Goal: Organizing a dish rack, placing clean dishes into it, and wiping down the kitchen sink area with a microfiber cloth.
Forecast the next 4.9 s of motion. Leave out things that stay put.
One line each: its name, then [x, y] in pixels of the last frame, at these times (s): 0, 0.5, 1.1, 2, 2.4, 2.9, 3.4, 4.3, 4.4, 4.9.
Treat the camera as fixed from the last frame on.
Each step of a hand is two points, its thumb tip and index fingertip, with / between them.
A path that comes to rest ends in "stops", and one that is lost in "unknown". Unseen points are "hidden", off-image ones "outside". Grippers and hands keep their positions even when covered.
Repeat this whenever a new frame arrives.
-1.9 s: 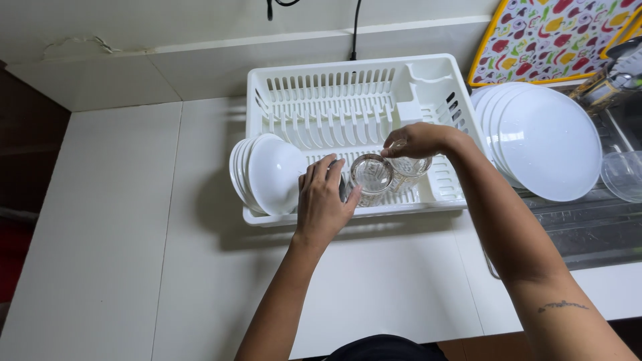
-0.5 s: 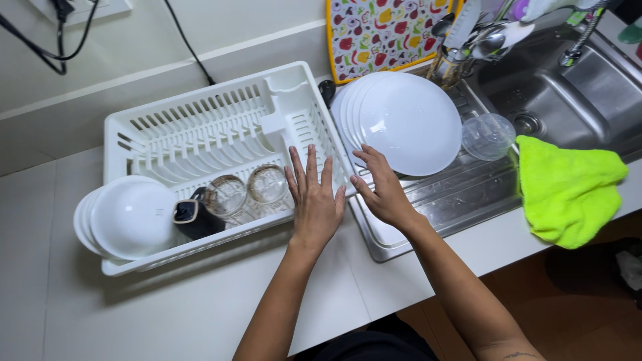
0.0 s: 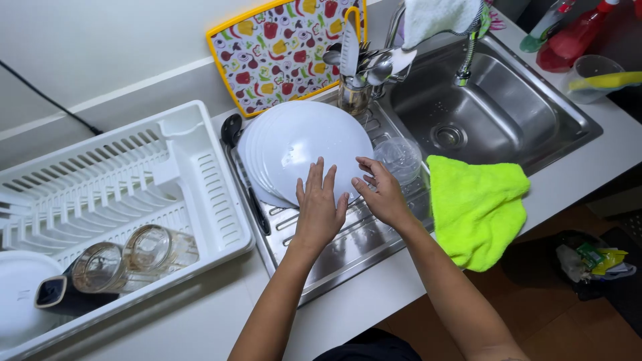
clear drinking glass: [353, 95] [353, 95] [355, 100] [345, 194] [333, 245] [334, 246] [329, 235] stops
two spoons and a fork: hidden hidden hidden hidden hidden [300, 231] [284, 239] [182, 199] [201, 192] [212, 197]
kitchen knife: [349, 50] [349, 50] [351, 56] [342, 158] [324, 225] [329, 228] stops
bunch of cutlery with white rice paddle: [379, 68] [379, 68] [378, 74] [382, 163] [365, 219] [369, 221] [359, 229] stops
left hand: [346, 197]/[332, 166] [359, 126]/[338, 99] [364, 106]/[340, 75] [342, 197]/[322, 170] [324, 246]/[308, 226] [314, 246]/[301, 219] [303, 220]/[304, 205] [190, 169]/[190, 165] [201, 172]/[199, 170] [207, 188]/[234, 189]
right hand: [353, 180]/[358, 157] [373, 97]/[383, 81] [349, 93]/[356, 78] [341, 195]/[358, 148] [328, 249]/[341, 202] [337, 254]/[338, 215] [372, 254]/[404, 236] [215, 219]/[215, 214] [220, 209]/[216, 208] [230, 214]/[240, 204]

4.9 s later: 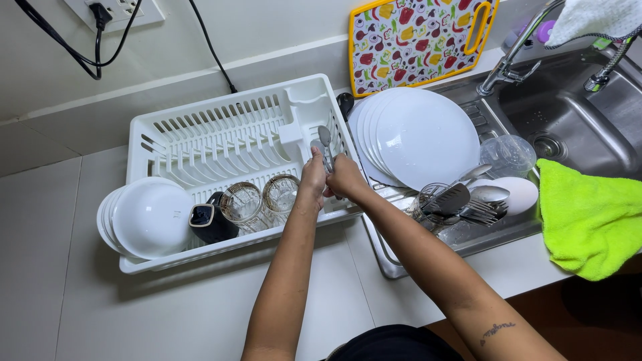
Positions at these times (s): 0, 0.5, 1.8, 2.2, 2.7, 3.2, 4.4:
two spoons and a fork: [326, 152] [324, 160] [400, 205] [400, 205] [400, 205] [314, 153] [317, 157]
kitchen knife: [450, 200] [450, 200] [446, 181] [370, 143] [327, 143] [327, 151] [327, 155]
left hand: [313, 147]/[330, 155] [301, 142]/[312, 159] [456, 182]/[450, 172] [378, 136]/[365, 118] [321, 162]/[308, 146] [315, 166]/[309, 163] [319, 159]/[327, 166]
right hand: [327, 176]/[335, 170] [335, 200]/[338, 197] [507, 184]/[510, 178] [397, 206]/[398, 177] [329, 180]/[347, 182] [324, 173]/[337, 154] [328, 181]/[330, 183]

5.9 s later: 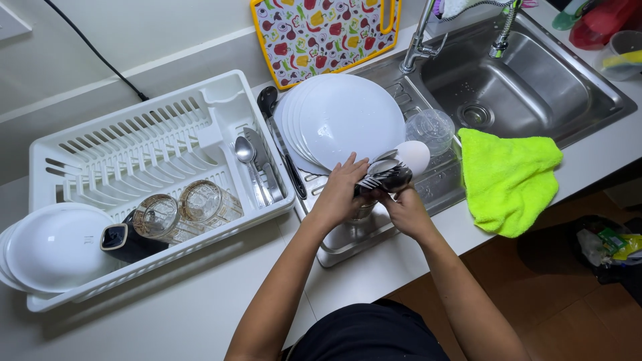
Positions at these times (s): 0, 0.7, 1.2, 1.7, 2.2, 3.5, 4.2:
clear drinking glass: [359, 209] [359, 209] [359, 209] [359, 209] [359, 209] [353, 192] [428, 146]
bunch of cutlery with white rice paddle: [386, 173] [380, 153] [354, 135] [238, 140] [250, 169] stops
left hand: [368, 201]/[369, 162] [362, 166]/[358, 148] [333, 154]/[324, 142] [227, 126]/[223, 137] [240, 159]/[236, 167] [310, 148]/[304, 134] [444, 161]/[424, 102]
right hand: [375, 194]/[371, 187] [374, 175]/[372, 163] [344, 158]/[341, 143] [230, 125]/[235, 137] [233, 159]/[245, 158] [348, 219]/[377, 154] [410, 180]/[431, 140]

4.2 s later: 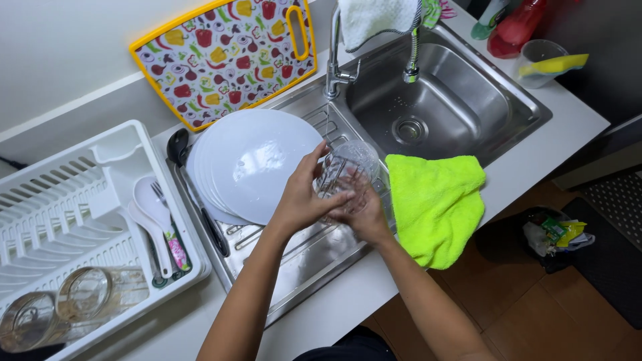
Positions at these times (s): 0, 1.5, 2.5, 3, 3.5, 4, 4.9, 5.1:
clear drinking glass: [341, 180] [133, 179] [96, 233] [74, 242] [74, 242] [124, 223] [101, 226] [103, 227]
black ladle: [196, 191] [196, 191] [196, 191] [196, 191] [196, 191] [208, 175] [215, 177] [203, 166]
left hand: [351, 201]/[324, 141] [90, 239]/[92, 222] [71, 276]/[61, 267] [80, 267]/[60, 254] [87, 253]/[48, 242] [132, 223]/[101, 219] [111, 224]/[97, 220] [110, 224]/[97, 224]
right hand: [329, 217]/[348, 170] [126, 213]/[134, 153] [124, 238]/[75, 244] [137, 239]/[45, 253] [220, 215]/[221, 208] [225, 227]/[228, 205] [242, 216]/[242, 209] [232, 226]/[230, 216]

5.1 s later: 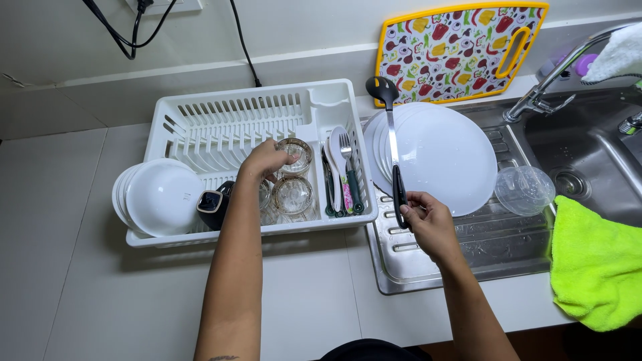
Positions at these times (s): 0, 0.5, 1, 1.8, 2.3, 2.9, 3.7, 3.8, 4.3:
black ladle: [392, 145] [345, 148] [343, 148] [344, 142] stops
pair of white plates: [444, 160] [444, 160] [444, 160] [441, 155] [442, 159] [447, 152] [466, 128] [467, 129] [486, 116]
left hand: [299, 157]/[282, 152] [303, 155]/[281, 141] [314, 149]/[281, 139] [419, 156]/[386, 138] [418, 158]/[381, 140] [422, 146]/[393, 125] [452, 127]/[424, 90] [453, 127]/[424, 92] [475, 120]/[445, 85]
right hand: [402, 207]/[400, 198] [360, 202]/[362, 185] [358, 195]/[363, 181] [460, 194]/[497, 184] [460, 170]/[498, 159] [469, 161]/[501, 157] [486, 158]/[500, 154] [486, 158]/[496, 154] [500, 153]/[510, 137]

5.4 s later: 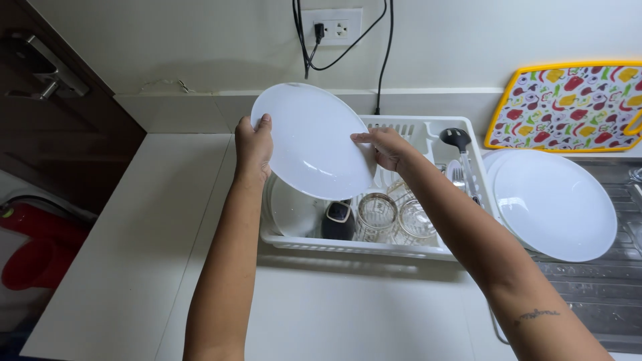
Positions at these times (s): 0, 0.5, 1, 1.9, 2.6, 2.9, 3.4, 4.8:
pair of white plates: [313, 140] [286, 128] [297, 150] [306, 143] stops
pair of white plates: [554, 206] [554, 206] [554, 206] [554, 206] [554, 206] [554, 206] [531, 197] [623, 163]
left hand: [267, 116]/[269, 121] [258, 111]/[253, 111] [280, 138]/[272, 135] [337, 158]/[306, 126] [429, 170]/[407, 145] [505, 188]/[487, 165] [518, 204]/[468, 188] [601, 189]/[574, 154]
right hand: [353, 136]/[361, 137] [318, 124]/[313, 122] [321, 121]/[320, 128] [365, 157]/[362, 148] [474, 183]/[484, 165] [552, 204]/[561, 188] [564, 199]/[586, 191] outside

